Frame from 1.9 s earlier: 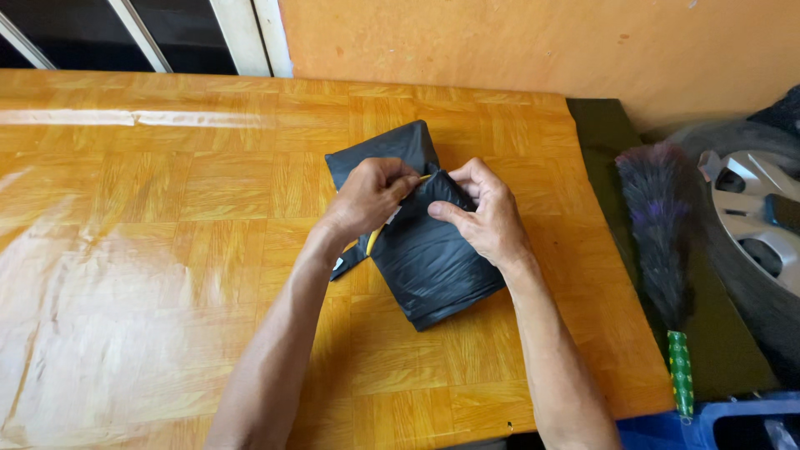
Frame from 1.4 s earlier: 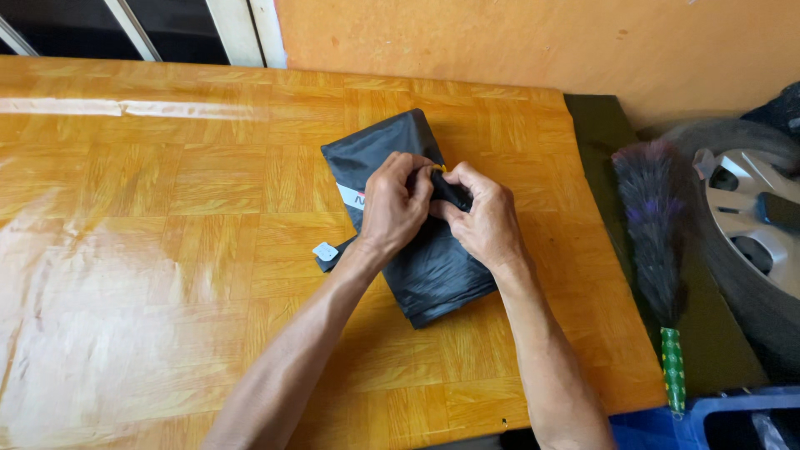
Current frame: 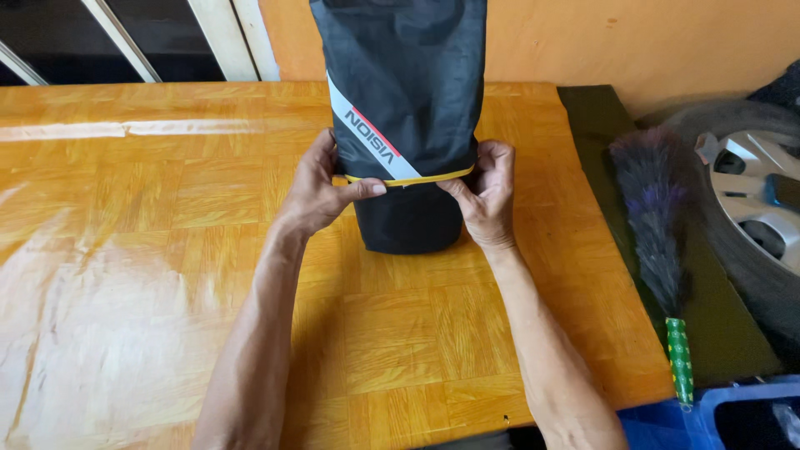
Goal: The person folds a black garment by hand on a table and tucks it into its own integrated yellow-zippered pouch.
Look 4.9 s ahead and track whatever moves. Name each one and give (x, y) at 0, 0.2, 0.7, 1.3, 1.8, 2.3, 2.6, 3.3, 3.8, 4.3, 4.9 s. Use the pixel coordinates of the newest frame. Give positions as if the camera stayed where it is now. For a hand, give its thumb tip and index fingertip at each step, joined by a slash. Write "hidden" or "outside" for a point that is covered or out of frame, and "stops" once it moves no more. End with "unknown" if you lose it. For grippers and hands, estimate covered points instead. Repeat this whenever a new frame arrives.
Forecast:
black garment with yellow-zippered pouch: (406, 131) (417, 131) (433, 145) (423, 175) (421, 172) (416, 183) (412, 190) (410, 199) (407, 192) (400, 177) (405, 164)
left hand: (390, 191)/(365, 145) (395, 196)/(374, 150) (389, 222)/(391, 184) (388, 249)/(391, 219) (421, 210)/(393, 156) (413, 233)/(393, 189) (401, 236)/(390, 203) (409, 211)/(391, 162) (392, 171)/(339, 144) (395, 222)/(362, 168) (393, 211)/(361, 191)
right hand: (439, 174)/(476, 154) (458, 195)/(476, 160) (454, 223)/(461, 193) (435, 242)/(447, 205) (431, 182)/(456, 158) (417, 204)/(452, 169) (416, 213)/(441, 185) (420, 199)/(443, 163) (437, 170)/(466, 156) (418, 213)/(433, 179) (424, 204)/(445, 183)

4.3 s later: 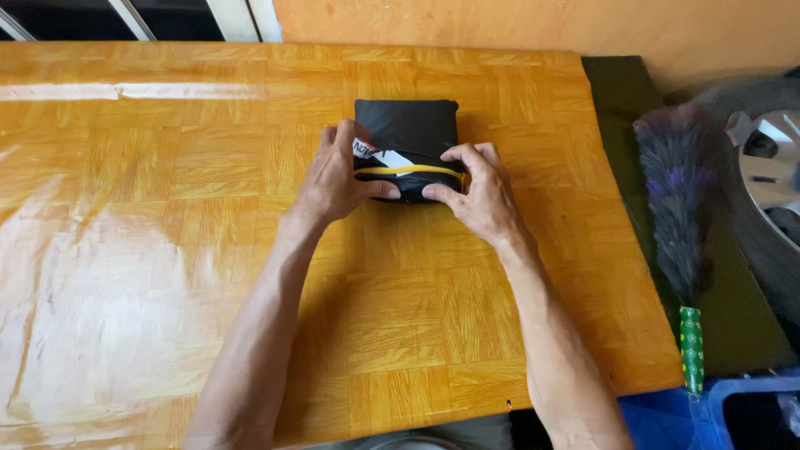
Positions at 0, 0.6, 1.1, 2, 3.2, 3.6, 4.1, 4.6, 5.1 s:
black garment with yellow-zippered pouch: (408, 150) (414, 136) (413, 136) (420, 144) (428, 180) (441, 197) (433, 199) (461, 164) (427, 168)
left hand: (401, 199)/(368, 139) (399, 186)/(366, 164) (388, 184)/(366, 172) (381, 186)/(378, 174) (423, 200)/(412, 138) (435, 162)/(423, 151) (412, 161)/(405, 160) (440, 122)/(472, 120) (420, 154)/(398, 137)
right hand: (426, 189)/(443, 153) (432, 180)/(456, 158) (446, 179)/(466, 179) (466, 185)/(460, 165) (420, 174)/(455, 135) (499, 128)/(488, 144) (468, 115)/(445, 143) (459, 129)/(463, 145) (461, 140)/(456, 134)

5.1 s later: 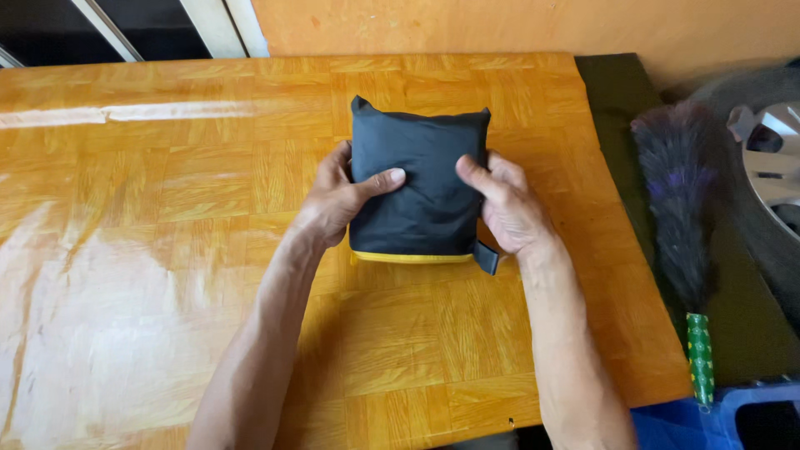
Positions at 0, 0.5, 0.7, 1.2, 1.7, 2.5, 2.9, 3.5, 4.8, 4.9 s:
black garment with yellow-zippered pouch: (416, 185) (418, 200) (409, 204) (400, 197) (398, 202) (391, 203) (390, 205) (390, 207) (414, 207) (405, 211)
left hand: (408, 173)/(387, 154) (403, 157)/(402, 160) (401, 179)/(332, 117) (420, 216)/(397, 154) (411, 222)/(387, 160) (413, 222)/(373, 156) (417, 223)/(365, 158) (400, 200)/(384, 163) (432, 217)/(421, 173) (436, 223)/(425, 180)
right hand: (450, 156)/(446, 148) (473, 145)/(465, 169) (466, 135)/(489, 134) (390, 191)/(407, 142) (380, 201)/(397, 157) (381, 191)/(395, 154) (399, 182)/(398, 151) (398, 186)/(396, 155) (466, 182)/(460, 166) (479, 168)/(484, 139)

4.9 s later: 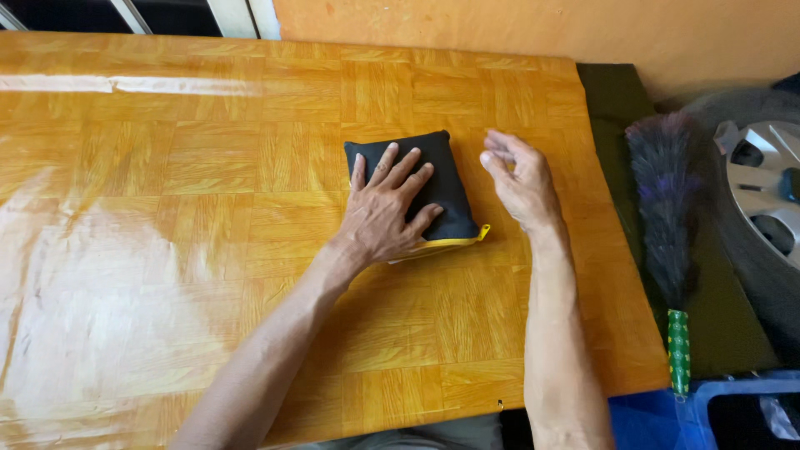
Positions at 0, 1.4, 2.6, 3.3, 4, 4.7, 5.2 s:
black garment with yellow-zippered pouch: (410, 195) (426, 171) (398, 200) (396, 200) (399, 188) (404, 178) (408, 174)
left hand: (439, 208)/(431, 167) (402, 157)/(369, 128) (419, 245)/(402, 152) (410, 223)/(347, 151) (379, 244)/(331, 175) (388, 224)/(339, 175) (395, 222)/(354, 186)
right hand: (484, 158)/(489, 131) (533, 124)/(471, 120) (391, 190)/(404, 142) (382, 193)/(400, 142) (351, 273)/(377, 269) (379, 247)/(388, 249) (379, 255)/(399, 245)

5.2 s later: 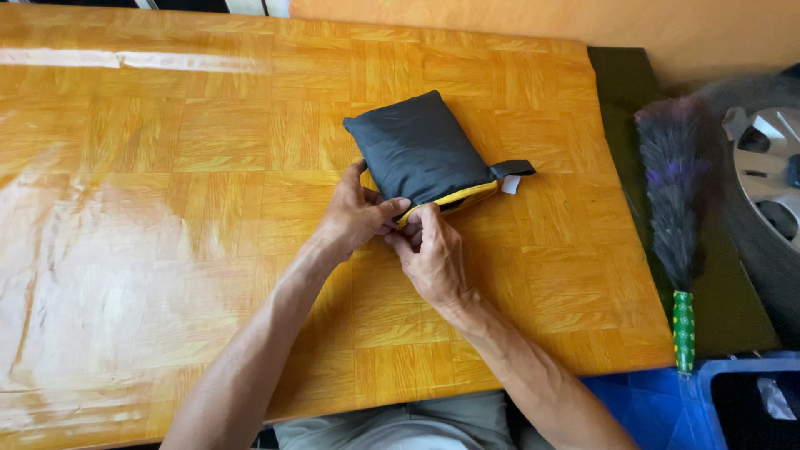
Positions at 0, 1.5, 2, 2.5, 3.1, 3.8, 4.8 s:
black garment with yellow-zippered pouch: (420, 154) (420, 148) (421, 148) (423, 150) (422, 154) (399, 161) (369, 162)
left hand: (407, 202)/(365, 167) (406, 213)/(381, 179) (405, 204)/(380, 177) (407, 215)/(385, 180) (408, 227)/(381, 185) (384, 236)/(360, 172) (385, 236)/(414, 191)
right hand: (390, 235)/(411, 225) (414, 233)/(413, 232) (412, 227)/(405, 229) (413, 228)/(410, 227) (424, 228)/(424, 224) (429, 221)/(427, 220) (438, 218)/(439, 222)

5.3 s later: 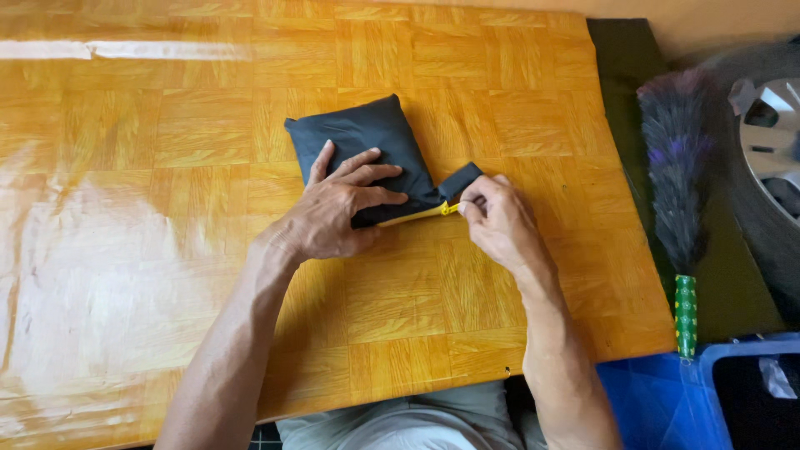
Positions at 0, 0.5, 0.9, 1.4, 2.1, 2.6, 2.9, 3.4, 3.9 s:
black garment with yellow-zippered pouch: (362, 162) (379, 190) (386, 197) (389, 182) (387, 198) (383, 174) (375, 168) (381, 175) (385, 191)
left hand: (379, 236)/(403, 201) (364, 158)/(325, 134) (374, 155)/(359, 154) (331, 129)/(337, 118) (361, 163)/(359, 155) (347, 134)/(355, 143) (363, 148)/(360, 143) (329, 130)/(338, 158) (347, 131)/(352, 153)
right hand: (466, 205)/(465, 203) (399, 136)/(410, 147) (414, 123)/(409, 153) (482, 103)/(412, 137) (431, 126)/(420, 147) (409, 148)/(406, 140) (398, 145)/(394, 151) (417, 120)/(392, 133) (431, 102)/(403, 124)

